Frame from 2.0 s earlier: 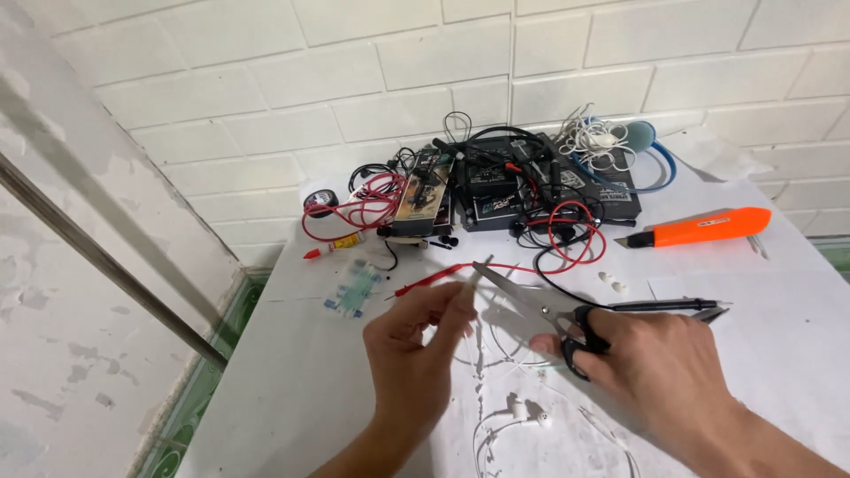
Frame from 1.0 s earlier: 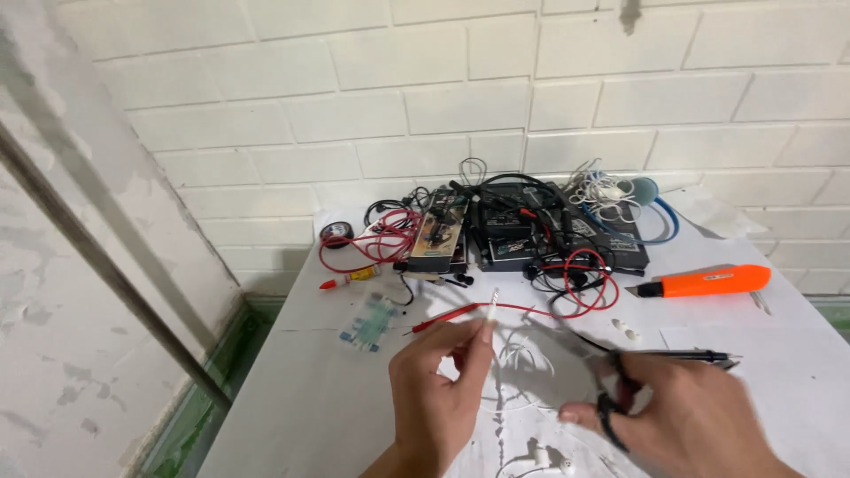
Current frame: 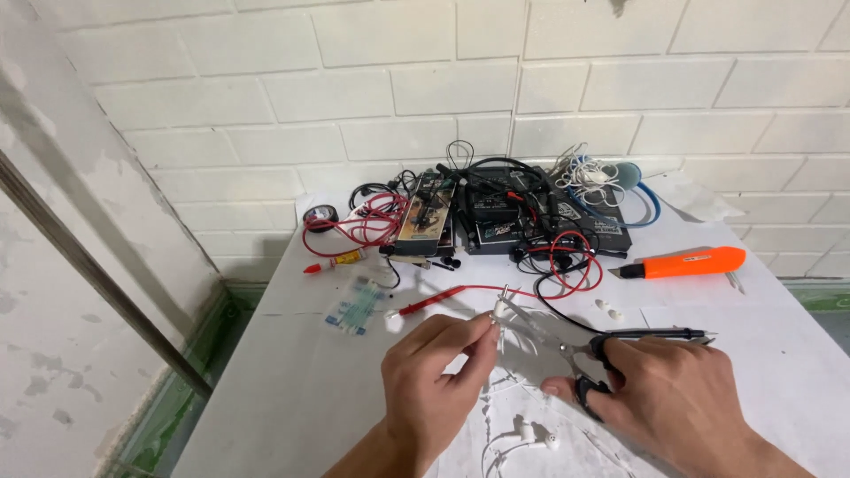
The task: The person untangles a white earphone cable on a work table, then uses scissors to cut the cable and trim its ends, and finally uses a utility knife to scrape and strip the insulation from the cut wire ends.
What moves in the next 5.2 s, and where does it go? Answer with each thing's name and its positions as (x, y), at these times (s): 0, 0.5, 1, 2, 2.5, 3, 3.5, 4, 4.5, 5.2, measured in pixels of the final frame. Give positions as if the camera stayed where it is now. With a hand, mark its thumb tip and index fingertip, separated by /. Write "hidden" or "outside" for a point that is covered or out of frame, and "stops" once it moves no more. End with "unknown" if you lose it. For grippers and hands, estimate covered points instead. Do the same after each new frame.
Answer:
black-handled scissors: (566, 349) (561, 352) (559, 350) (565, 351) (561, 343) (560, 348) (558, 352) (544, 351) (546, 345) (560, 331)
left hand: (491, 328)/(491, 320) (490, 324)/(494, 318) (496, 322)/(495, 319) (500, 324)/(497, 313) (494, 320)/(491, 309) (493, 321)/(494, 316) (483, 316)/(480, 318) (484, 316)/(474, 323) (481, 295)/(492, 298) (492, 314)/(496, 319)
right hand: (557, 382)/(631, 388) (552, 392)/(618, 390) (555, 384)/(614, 391) (552, 394)/(621, 388) (552, 379)/(603, 374) (548, 385)/(621, 389) (542, 395)/(605, 388) (534, 392)/(594, 391) (533, 388)/(597, 380) (569, 366)/(624, 372)

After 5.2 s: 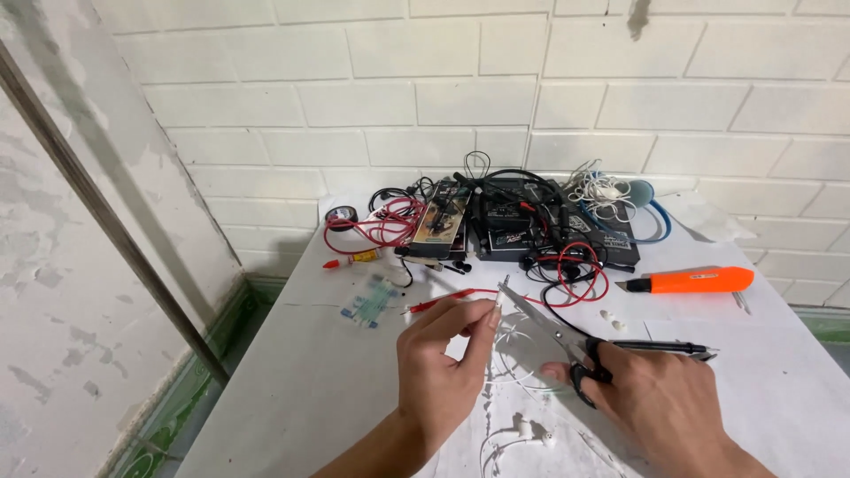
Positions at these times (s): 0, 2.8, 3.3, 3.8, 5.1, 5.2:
black-handled scissors: (560, 339) hidden hidden (736, 470) (772, 387) (772, 387)
white earphone cable: (507, 378) (490, 382) (488, 395) (511, 411) stops
light blue utility knife: hidden (710, 451) (710, 451) (710, 451) (612, 383) (580, 374)
left hand: (493, 312)/(496, 317) (453, 314)/(457, 308) (454, 380)/(473, 365) (486, 397)/(483, 394) (511, 354)/(513, 348) (512, 353)/(513, 350)

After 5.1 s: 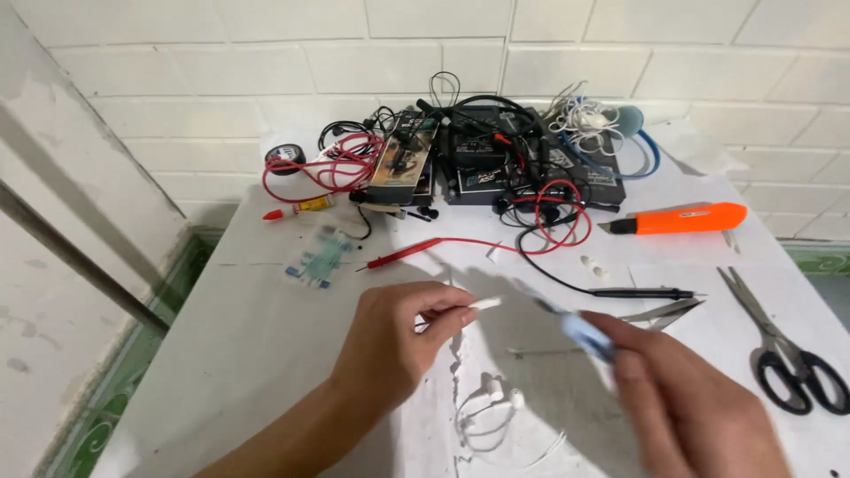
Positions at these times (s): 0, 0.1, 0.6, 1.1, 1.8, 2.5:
white earphone cable: (478, 385) (479, 381) (479, 369) (488, 364) (491, 341) (499, 347)
light blue utility knife: (591, 340) (556, 335) (521, 340) (537, 345) (518, 344) (525, 359)
left hand: (476, 314)/(480, 306) (478, 313)/(479, 308) (471, 307)/(476, 310) (480, 309)/(492, 312) (497, 327)/(501, 344) (483, 315)/(493, 322)
right hand: (627, 364)/(595, 328) (574, 363)/(554, 314) (520, 359)/(521, 320) (521, 362)/(517, 324) (529, 363)/(521, 324) (534, 377)/(527, 346)

